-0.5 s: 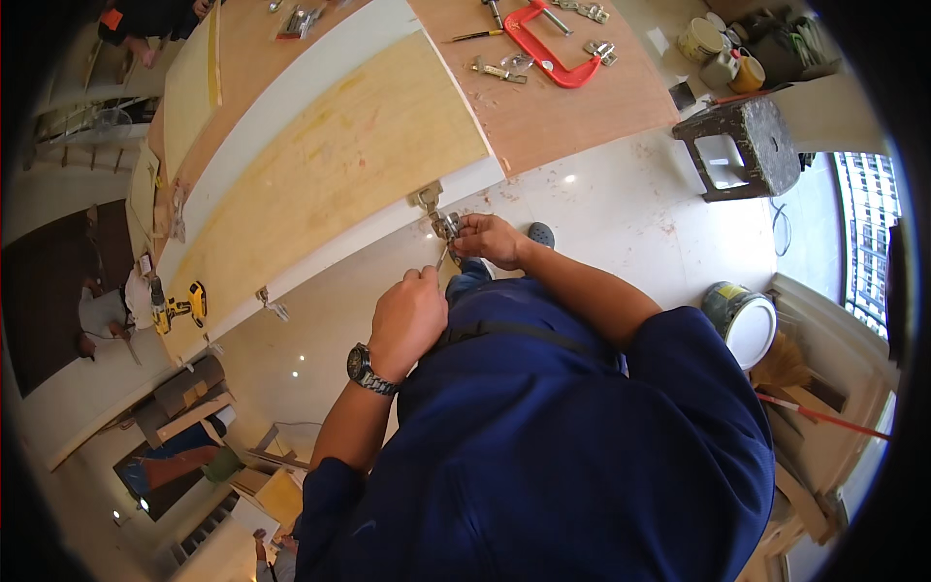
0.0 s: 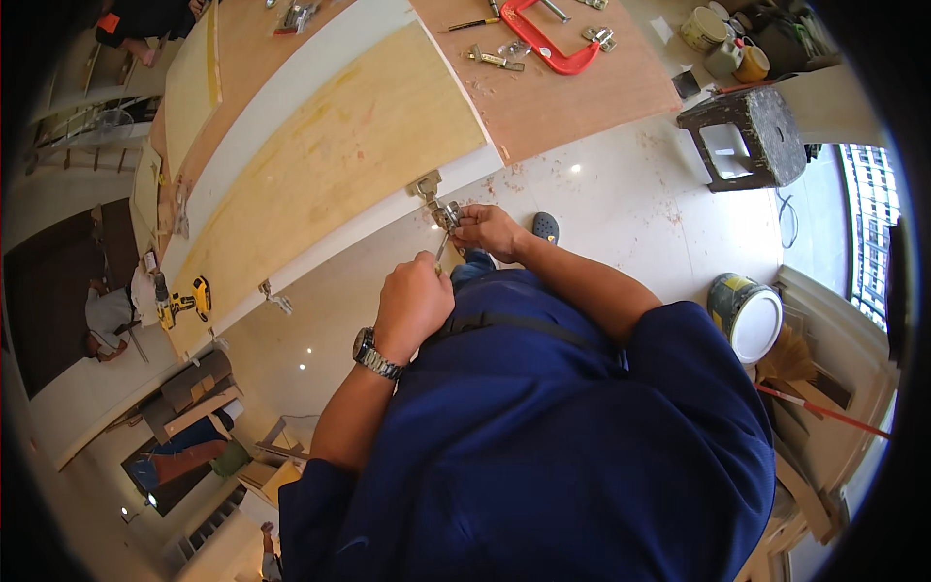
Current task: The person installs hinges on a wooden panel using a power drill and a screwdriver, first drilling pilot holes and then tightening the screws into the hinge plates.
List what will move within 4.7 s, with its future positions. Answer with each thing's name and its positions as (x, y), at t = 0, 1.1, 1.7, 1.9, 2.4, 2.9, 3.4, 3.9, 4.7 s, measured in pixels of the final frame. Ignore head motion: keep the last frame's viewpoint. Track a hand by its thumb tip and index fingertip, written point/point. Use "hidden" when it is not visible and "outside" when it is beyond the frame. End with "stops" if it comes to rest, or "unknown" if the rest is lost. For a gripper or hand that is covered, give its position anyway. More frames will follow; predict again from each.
dark-handled screwdriver: (439, 255) (442, 251) (438, 247) (440, 250) (440, 247) (415, 265) (411, 267) (400, 276) (386, 290)
left hand: (442, 275)/(430, 273) (445, 275)/(437, 275) (439, 261)/(446, 263) (440, 262)/(439, 274) (438, 264)/(430, 266) (408, 286)/(412, 281) (398, 290)/(408, 281) (384, 290)/(396, 290) (373, 305)/(376, 298)
right hand: (454, 232)/(449, 222) (454, 209)/(444, 218) (453, 212)/(443, 218) (451, 213)/(441, 218) (453, 210)/(443, 218) (458, 214)/(449, 217) (481, 216)/(478, 214) (469, 250)/(468, 247) (423, 261)/(423, 265)

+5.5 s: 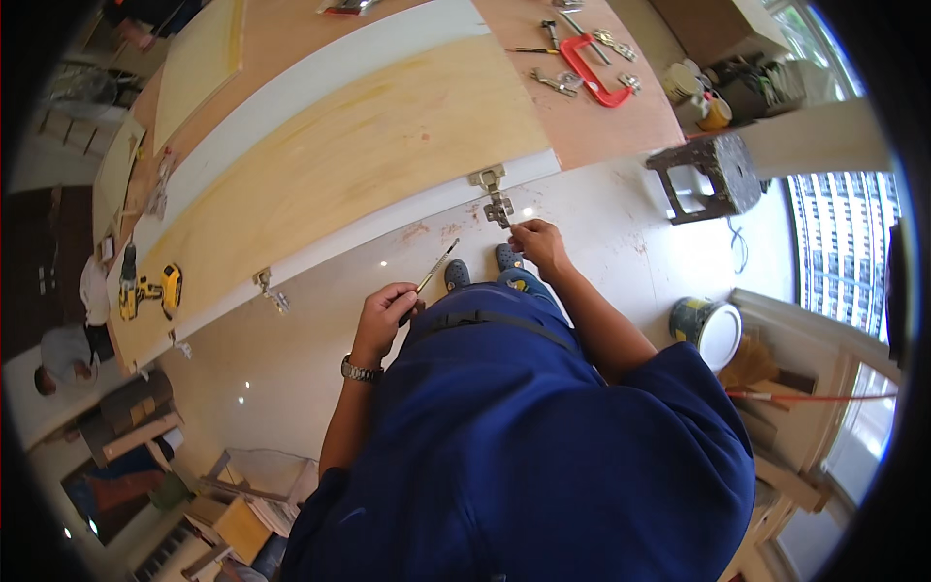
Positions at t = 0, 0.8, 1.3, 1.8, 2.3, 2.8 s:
dark-handled screwdriver: (426, 281) (369, 363) (296, 434) (263, 444) (218, 448) (183, 449)
left hand: (412, 294)/(418, 290) (375, 385)/(380, 378) (310, 443)/(310, 436) (274, 447)/(274, 446) (225, 455)/(227, 451) (189, 459)/(187, 454)
right hand: (511, 224)/(512, 232) (354, 323)/(361, 325) (265, 411)/(270, 411) (236, 422)/(242, 424) (198, 429)/(201, 430) (168, 427)/(171, 428)

